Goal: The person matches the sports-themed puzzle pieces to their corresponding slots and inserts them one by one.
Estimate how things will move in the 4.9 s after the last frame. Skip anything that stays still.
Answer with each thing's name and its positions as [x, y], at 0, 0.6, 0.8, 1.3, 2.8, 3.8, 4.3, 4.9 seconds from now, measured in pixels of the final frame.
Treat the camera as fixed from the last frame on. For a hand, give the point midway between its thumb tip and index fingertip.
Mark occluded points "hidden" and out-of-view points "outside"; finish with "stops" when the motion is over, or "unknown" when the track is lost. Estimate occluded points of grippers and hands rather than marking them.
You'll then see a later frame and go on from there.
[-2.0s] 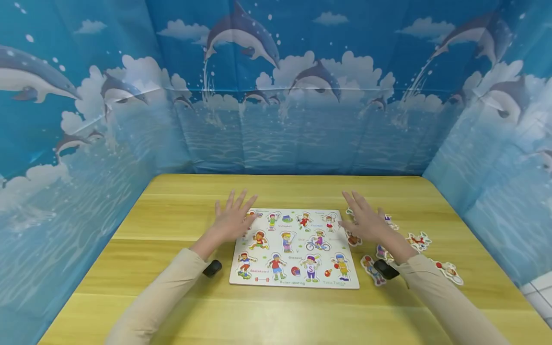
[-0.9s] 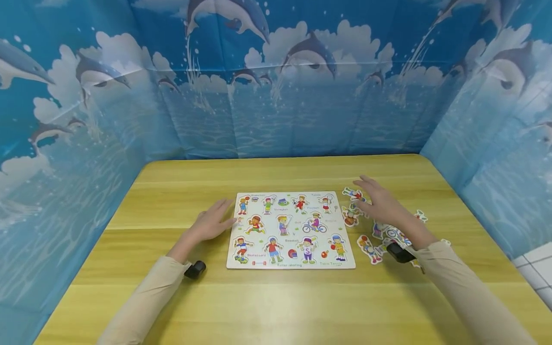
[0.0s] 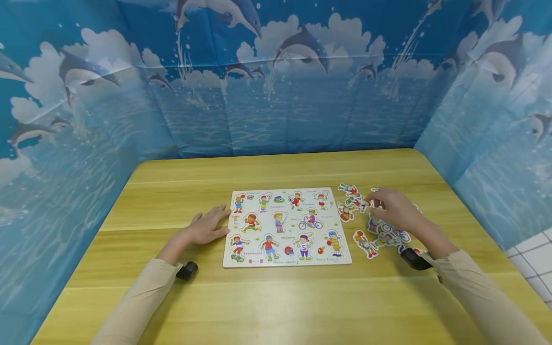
basketball player puzzle piece: [366, 244] [366, 244] [365, 244] [364, 244] [346, 222] [306, 208] [289, 204] [278, 202]
right hand: [376, 207] [377, 237] [371, 244] [371, 246] [352, 221] [313, 207] [295, 203] [283, 201]

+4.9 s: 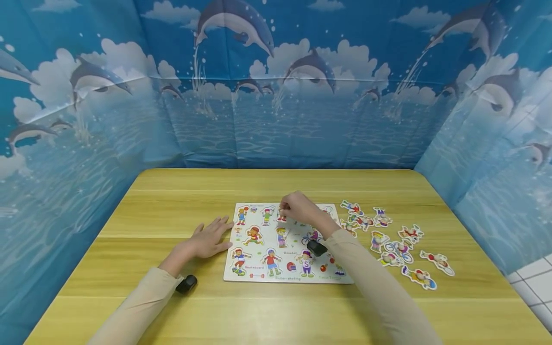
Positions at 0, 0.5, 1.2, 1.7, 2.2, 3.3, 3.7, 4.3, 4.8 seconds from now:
basketball player puzzle piece: [283, 214] [271, 213] [258, 216] [249, 218] [242, 218] stops
right hand: [288, 213] [278, 212] [264, 216] [257, 217] [251, 215] [252, 219] [259, 217] [277, 216] [296, 216]

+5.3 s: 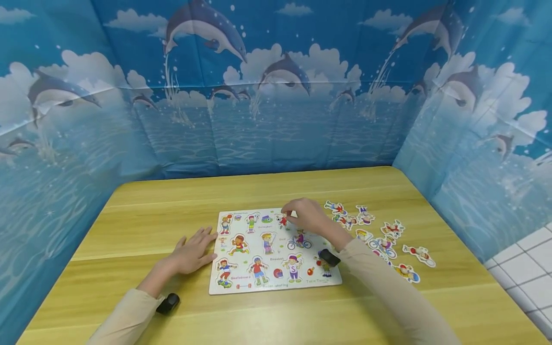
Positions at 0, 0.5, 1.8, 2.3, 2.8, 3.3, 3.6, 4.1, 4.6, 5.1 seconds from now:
running child puzzle piece: [333, 231] [333, 231] [333, 231] [333, 231] [333, 231] [333, 232] [334, 231] [332, 229] [323, 227] [315, 228]
right hand: [292, 215] [307, 213] [339, 223] [341, 227] [340, 228] [340, 229] [341, 229] [339, 226] [331, 225] [324, 227]

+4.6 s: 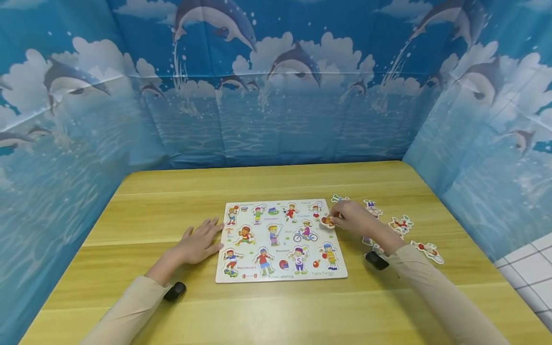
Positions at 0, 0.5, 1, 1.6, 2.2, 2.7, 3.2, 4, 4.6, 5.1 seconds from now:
running child puzzle piece: [329, 221] [321, 222] [309, 226] [294, 227] [283, 226] [272, 232] [261, 234] [245, 235] stops
right hand: [338, 220] [331, 222] [319, 224] [304, 226] [292, 225] [281, 231] [272, 232] [256, 233] stops

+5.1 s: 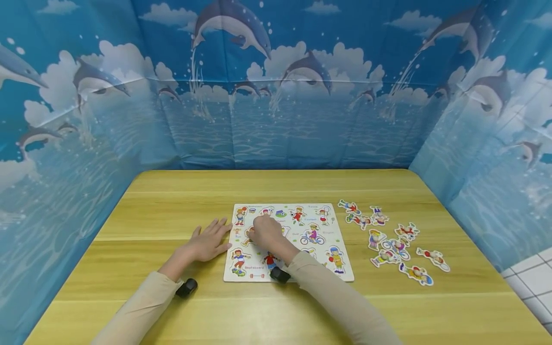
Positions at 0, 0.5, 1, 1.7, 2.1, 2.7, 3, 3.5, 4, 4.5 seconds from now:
right hand: [263, 234] [263, 235] [266, 235] [285, 225] [297, 221] [313, 222] [323, 222] [333, 222] [351, 225] [368, 230]

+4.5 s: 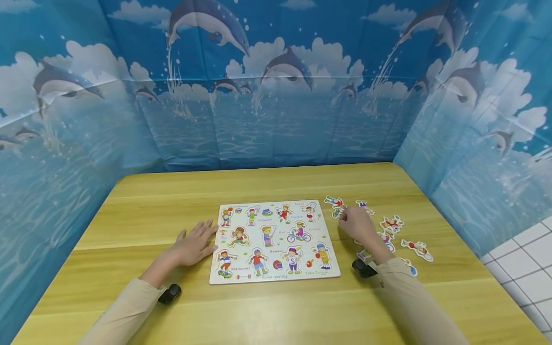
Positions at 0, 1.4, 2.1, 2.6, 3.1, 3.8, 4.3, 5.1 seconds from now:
baseball player puzzle piece: [361, 234] [361, 234] [359, 233] [357, 233] [349, 230] [339, 228] [332, 225] [321, 224]
right hand: [354, 225] [369, 236] [368, 234] [366, 232] [358, 230] [349, 227] [341, 224] [329, 223]

